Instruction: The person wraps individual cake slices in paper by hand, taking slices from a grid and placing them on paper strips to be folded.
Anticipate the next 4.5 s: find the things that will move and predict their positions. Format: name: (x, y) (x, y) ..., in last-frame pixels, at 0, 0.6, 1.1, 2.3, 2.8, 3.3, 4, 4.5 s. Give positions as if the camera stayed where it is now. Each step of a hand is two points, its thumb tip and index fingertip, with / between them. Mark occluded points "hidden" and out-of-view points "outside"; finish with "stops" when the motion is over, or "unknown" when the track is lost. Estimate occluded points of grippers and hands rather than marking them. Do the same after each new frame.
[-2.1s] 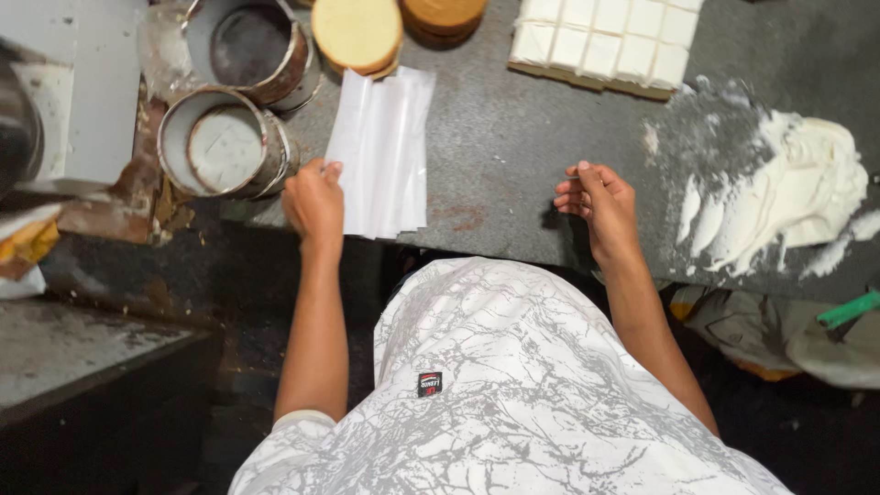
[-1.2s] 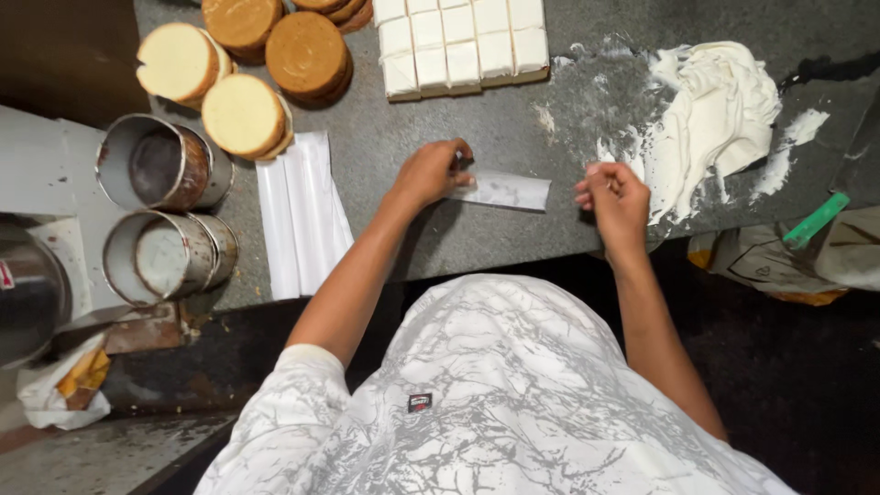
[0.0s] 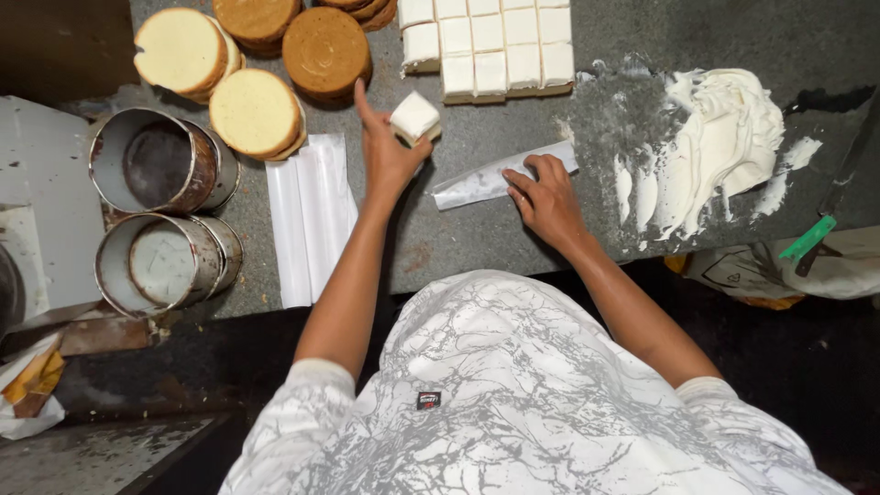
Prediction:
frosted cake slice: (415, 118) (494, 174) (501, 178) (456, 179) (468, 176) (470, 173) (469, 174) (477, 170)
white paper strip: (503, 176) (490, 176) (498, 175) (462, 174) (472, 175) (466, 173) (455, 176) (454, 176)
left hand: (425, 143)/(359, 82) (477, 174)/(422, 157) (487, 205)/(448, 165) (466, 198)/(450, 184) (470, 198)/(456, 183) (467, 197)/(452, 181) (468, 196)/(452, 180) (429, 208)/(406, 210)
right hand: (511, 193)/(508, 174) (506, 195)/(508, 160) (512, 195)/(514, 161) (487, 212)/(507, 150) (550, 174)/(555, 179) (502, 178)/(505, 176) (481, 200)/(492, 158) (555, 164)/(572, 139)

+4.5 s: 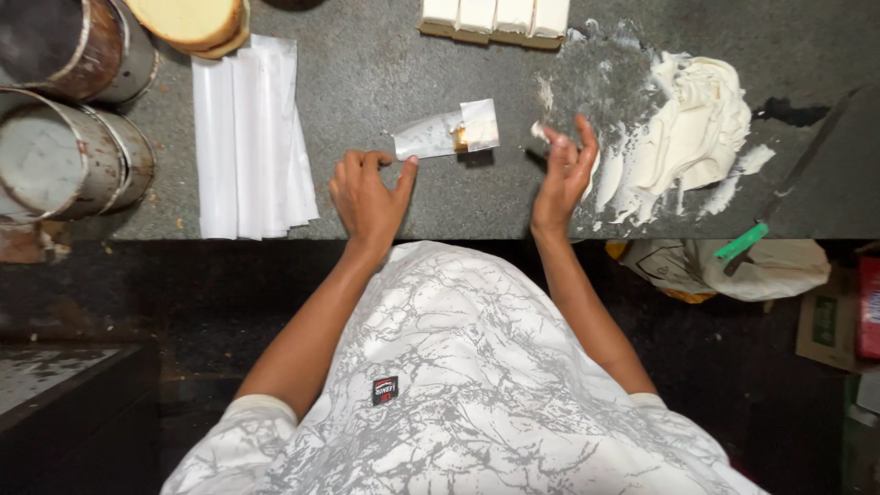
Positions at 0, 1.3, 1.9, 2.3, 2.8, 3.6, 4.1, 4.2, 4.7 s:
frosted cake slice: (476, 129) (471, 133) (488, 134) (485, 135) (484, 130) (475, 123) (548, 119) (598, 98) outside
white paper strip: (448, 132) (456, 131) (481, 130) (479, 131) (482, 129) (475, 123) (548, 119) (598, 98) outside
left hand: (416, 163)/(389, 162) (437, 143)/(408, 127) (468, 145)/(458, 140) (477, 156)/(467, 152) (491, 180)/(483, 120) (470, 122)/(430, 70) (548, 124)/(512, 41) (603, 105)/(562, 37) (715, 31)/outside
right hand: (562, 138)/(582, 114) (482, 181)/(492, 144) (482, 186)/(498, 144) (476, 194)/(496, 143) (481, 195)/(492, 142) (479, 192)/(485, 154) (587, 192)/(606, 172) (615, 200)/(636, 182) (681, 220)/(701, 202)

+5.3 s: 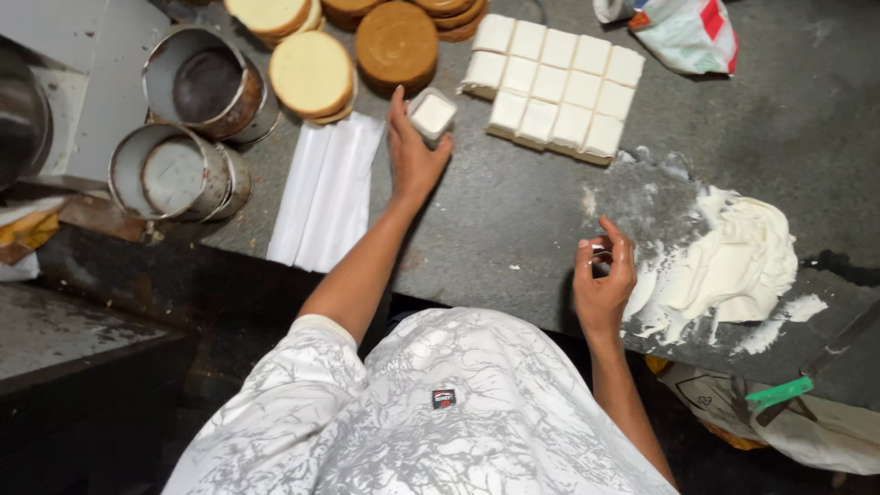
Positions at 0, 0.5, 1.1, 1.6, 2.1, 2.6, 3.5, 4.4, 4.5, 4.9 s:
frosted cake slice: (507, 113) (507, 113) (507, 113) (507, 113) (507, 113) (501, 126) (486, 163) (541, 228) (541, 228) (537, 221)
white paper strip: hidden hidden hidden (416, 159) (457, 235) (468, 240) (539, 213) (544, 221) (543, 221) (526, 218)
curled white paper strip: hidden hidden (388, 168) (345, 172) stops
left hand: (441, 135)/(392, 87) (344, 174)/(328, 154) (389, 173)/(382, 172) (446, 190)/(400, 187) (527, 263)/(519, 216) (504, 160)/(472, 110) (501, 172)/(452, 100) (513, 274)/(508, 225) (510, 274)/(505, 234) (523, 243)/(514, 210)
right hand: (585, 243)/(602, 220) (530, 245)/(545, 219) (538, 243)/(557, 217) (559, 259)/(579, 235) (565, 260)/(587, 237) (492, 285)/(510, 238) (549, 264)/(577, 228) (548, 255)/(586, 217) (560, 246)/(591, 212) (563, 247)/(590, 209)

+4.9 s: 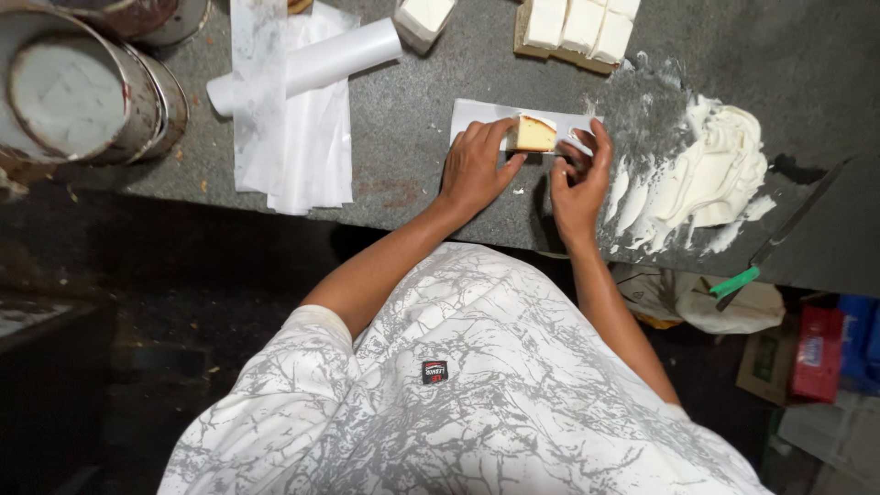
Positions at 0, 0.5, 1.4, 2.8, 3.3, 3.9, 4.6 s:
white paper strip: (525, 129) (535, 121) (568, 125) (533, 122) (536, 125) (541, 127) (550, 132)
left hand: (520, 159)/(512, 120) (519, 157)/(513, 119) (519, 160)/(509, 124) (520, 159)/(514, 124) (519, 158)/(510, 123) (517, 162)/(509, 124) (470, 115)/(451, 112)
right hand: (561, 162)/(595, 120) (561, 178)/(604, 141) (505, 175)/(570, 128) (536, 148)/(540, 145) (597, 151)/(600, 146) (584, 160)/(616, 127) (527, 176)/(547, 152)

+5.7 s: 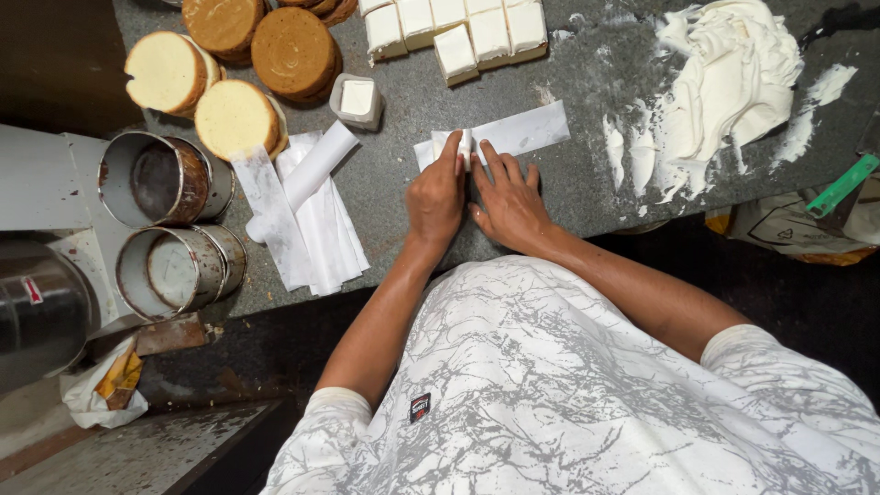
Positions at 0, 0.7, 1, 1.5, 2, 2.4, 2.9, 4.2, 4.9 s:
frosted cake slice: (455, 147) (449, 148) (446, 150) (359, 156) (327, 134) stops
frosted cake slice: (455, 52) (455, 52) (455, 52) (455, 52) (455, 52) (436, 64) (431, 87) (485, 138) (488, 137)
white paper strip: (451, 146) (448, 148) (446, 150) (360, 159) (329, 137) stops
left hand: (462, 158)/(456, 132) (447, 151)/(396, 106) (475, 154)/(398, 117) (385, 170)/(318, 142) (408, 145)/(344, 126) (445, 100)/(385, 58) (445, 106)/(367, 50) (471, 167)/(448, 148) (474, 167)/(452, 145)
right hand: (475, 213)/(478, 159) (479, 193)/(479, 154) (484, 201)/(479, 168) (493, 188)/(494, 165) (498, 182)/(501, 156) (576, 154)/(596, 121) (634, 184)/(696, 152) (502, 159)/(526, 114) (508, 125)/(515, 129)

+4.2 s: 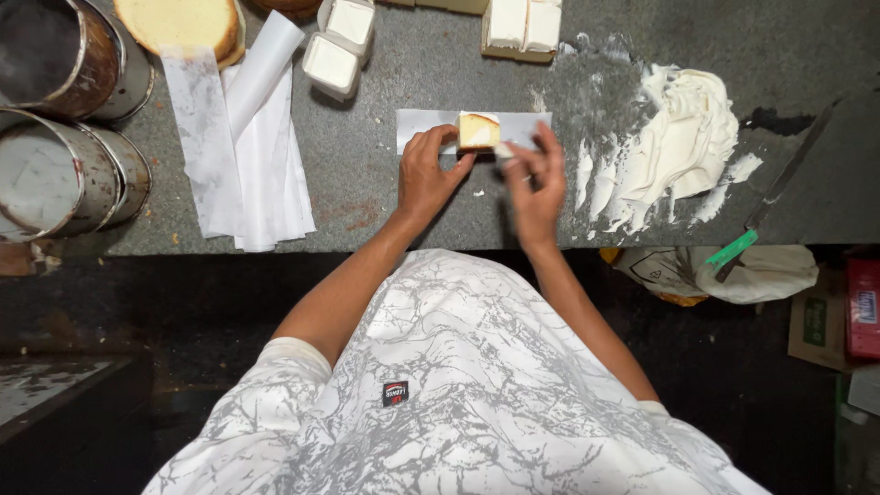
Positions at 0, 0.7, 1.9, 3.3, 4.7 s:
frosted cake slice: (478, 131) (482, 130) (474, 133) (467, 135) (431, 131)
white paper strip: (473, 131) (472, 130) (448, 131) (440, 127) (430, 129)
left hand: (469, 157)/(453, 130) (471, 157)/(458, 128) (466, 162)/(449, 135) (425, 134)/(403, 112) (448, 157)/(395, 85)
right hand: (510, 160)/(543, 124) (515, 128)/(517, 133) (589, 145)/(593, 107) (473, 190)/(493, 151) (502, 183)/(519, 153)

